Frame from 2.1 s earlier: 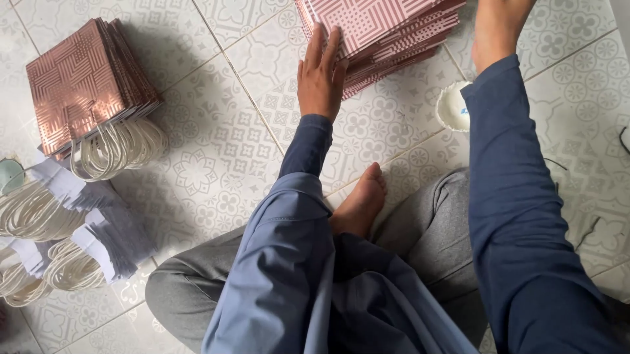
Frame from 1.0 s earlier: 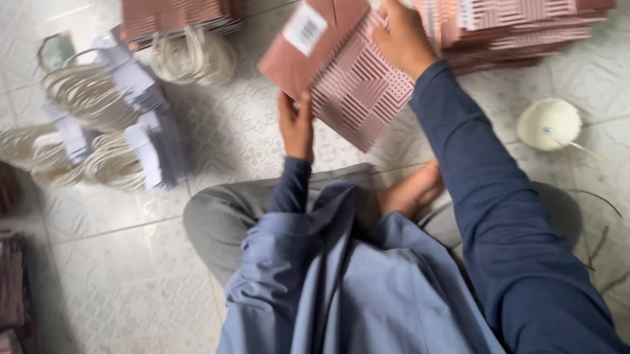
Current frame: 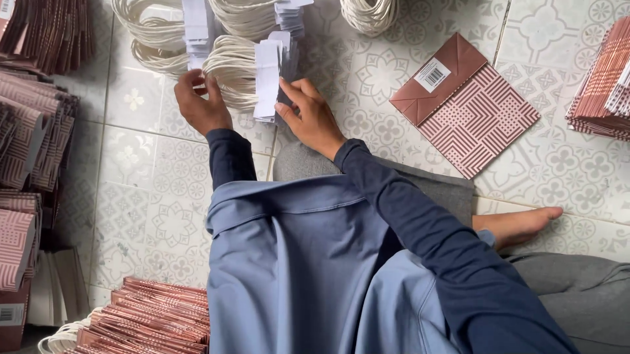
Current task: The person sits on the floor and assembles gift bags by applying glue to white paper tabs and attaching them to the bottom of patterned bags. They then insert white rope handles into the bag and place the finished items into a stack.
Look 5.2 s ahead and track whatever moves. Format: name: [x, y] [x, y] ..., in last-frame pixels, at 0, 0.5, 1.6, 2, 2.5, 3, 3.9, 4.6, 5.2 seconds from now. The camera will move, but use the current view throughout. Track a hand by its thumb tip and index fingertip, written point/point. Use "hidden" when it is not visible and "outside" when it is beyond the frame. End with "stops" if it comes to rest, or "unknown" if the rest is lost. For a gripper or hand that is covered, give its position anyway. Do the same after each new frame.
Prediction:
white rope handle with paper tab: [244, 77] [240, 71] [259, 67] [526, 140] [574, 169] [575, 159] [585, 165] [566, 163] [560, 163]
white rope handle with paper tab: hidden hidden [256, 79] [521, 146] [569, 175] hidden hidden hidden hidden
thin glue brush: outside outside outside outside outside outside outside [627, 166] [602, 176]
left hand: [210, 77]/[201, 70] [196, 67]/[193, 66] [213, 61]/[209, 51] [472, 141]/[464, 150] [562, 146]/[555, 148] [554, 188]/[592, 159] [567, 182]/[610, 158] [549, 180]/[582, 150] [543, 183]/[574, 151]
right hand: [278, 104]/[280, 81] [274, 98]/[276, 68] [307, 72]/[308, 42] [591, 153]/outside outside outside outside outside outside/[629, 171]

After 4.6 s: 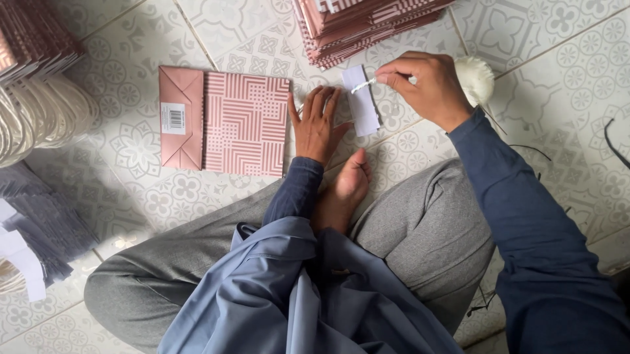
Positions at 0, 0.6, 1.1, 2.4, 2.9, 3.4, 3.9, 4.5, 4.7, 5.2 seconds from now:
white rope handle with paper tab: [344, 104] [343, 106] [343, 105] [343, 108] [343, 117] [391, 81] stops
white rope handle with paper tab: hidden hidden hidden hidden hidden [342, 132] [342, 121] stops
thin glue brush: [374, 82] [378, 95] [383, 127] [393, 135] [438, 79] [486, 90] [484, 89] [364, 106] [378, 133] [361, 101]
left hand: [347, 126]/[339, 89] [347, 129]/[338, 91] [348, 129]/[337, 90] [347, 129]/[337, 94] [327, 111]/[327, 108] [370, 73]/[377, 70] [353, 125]/[344, 93] [339, 140]/[329, 108] stops
right hand: [379, 76]/[379, 76] [378, 88]/[375, 88] [385, 129]/[379, 132] [396, 135]/[390, 139] [472, 87]/[468, 83] [503, 91]/[497, 89] [499, 89]/[493, 87] [368, 112]/[362, 113] [378, 130]/[373, 131] [368, 109]/[367, 115]

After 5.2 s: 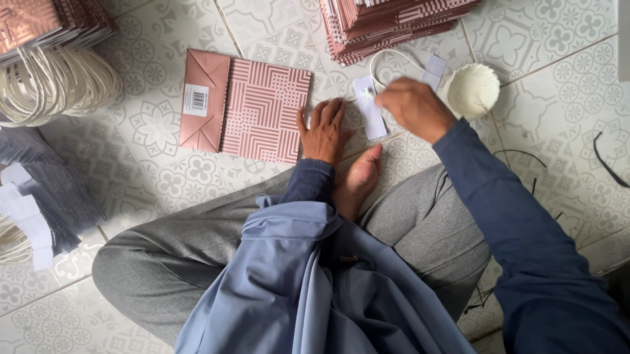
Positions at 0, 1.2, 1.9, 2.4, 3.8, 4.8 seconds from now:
white rope handle with paper tab: [351, 112] [352, 112] [352, 112] [350, 113] [349, 112] [365, 99]
thin glue brush: [377, 95] [388, 92] [450, 99] [497, 104] [488, 93] [488, 93]
left hand: [350, 133]/[343, 101] [349, 133]/[344, 102] [350, 133]/[343, 102] [349, 131]/[341, 101] [348, 130]/[342, 101] [302, 140]/[270, 106]
right hand: [384, 101]/[382, 107] [389, 94]/[386, 95] [468, 103]/[456, 97] [530, 114]/[522, 109] [526, 110]/[519, 112] [358, 99]/[361, 80]

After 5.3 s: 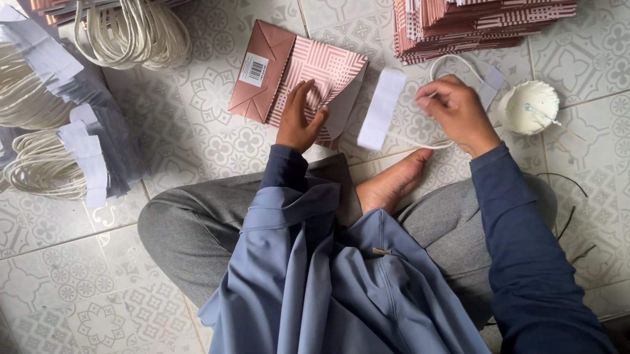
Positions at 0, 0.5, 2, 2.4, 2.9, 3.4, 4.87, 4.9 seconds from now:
white rope handle with paper tab: [404, 114] [370, 104] [359, 111] [359, 110] [359, 111] [359, 111] [365, 109] [365, 109]
left hand: [328, 109]/[314, 79] [322, 108]/[316, 83] [336, 109]/[326, 92] [339, 112]/[327, 94] [340, 114]/[328, 96] [341, 114]/[330, 96] [356, 92]/[362, 65] [355, 91]/[361, 64]
right hand: [420, 97]/[417, 92] [387, 90]/[383, 84] [371, 97]/[368, 97] [371, 96]/[369, 99] [372, 97]/[369, 99] [372, 97]/[369, 99] [382, 94]/[369, 94] [381, 94]/[369, 93]

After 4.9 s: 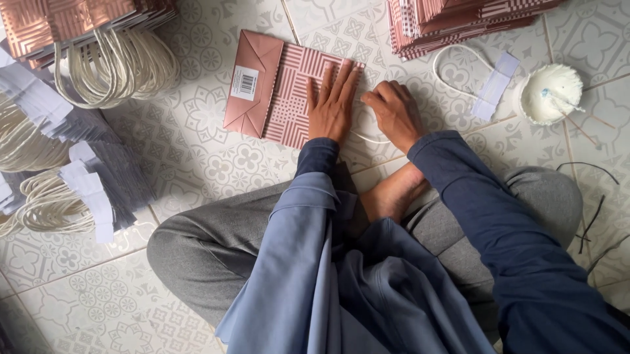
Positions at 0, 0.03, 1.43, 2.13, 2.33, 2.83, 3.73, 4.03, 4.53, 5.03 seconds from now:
rose-gold patterned paper bag: [292, 92] [292, 93] [284, 96] [306, 90] [305, 90] [299, 82] stops
white rope handle with paper tab: [476, 80] [476, 80] [476, 80] [476, 80] [467, 92] [490, 118] [361, 123] stops
white rope handle with paper tab: [362, 119] [363, 119] [350, 149] [378, 151] [377, 152] [358, 131] stops
left hand: [353, 97]/[356, 68] [352, 97]/[355, 67] [298, 83]/[307, 69] [354, 162]/[356, 133] [355, 145]/[357, 141] [336, 127]/[332, 103] [327, 125]/[330, 103] [329, 129]/[329, 106] [330, 130]/[328, 109] [334, 132]/[330, 110]
right hand: [381, 99]/[366, 100] [379, 99]/[366, 100] [354, 61]/[337, 48] [473, 57]/[480, 43] [468, 49]/[465, 66] [511, 127]/[525, 108] [384, 117]/[379, 109] [378, 118]/[376, 112] stops

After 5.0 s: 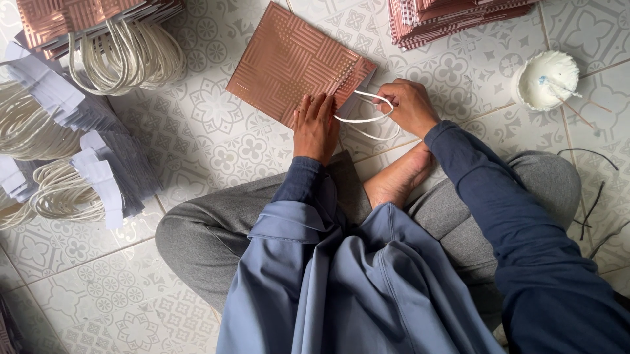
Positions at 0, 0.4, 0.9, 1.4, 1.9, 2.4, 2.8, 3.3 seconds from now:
white rope handle with paper tab: [357, 105] [357, 105] [357, 105] [357, 105] [357, 105] [376, 112] [383, 92] [376, 79]
left hand: [335, 120]/[331, 98] [337, 124]/[332, 98] [329, 121]/[326, 92] [360, 74]/[350, 44] [359, 75]/[349, 44] [366, 69]/[352, 43] [388, 56]/[381, 27] [388, 55]/[377, 24]
right hand: [379, 106]/[377, 103] [378, 107]/[376, 104] [378, 106]/[376, 102] [377, 105]/[377, 101] [388, 100]/[386, 97] [389, 109]/[382, 104] [387, 107]/[382, 99] [389, 112]/[390, 105]

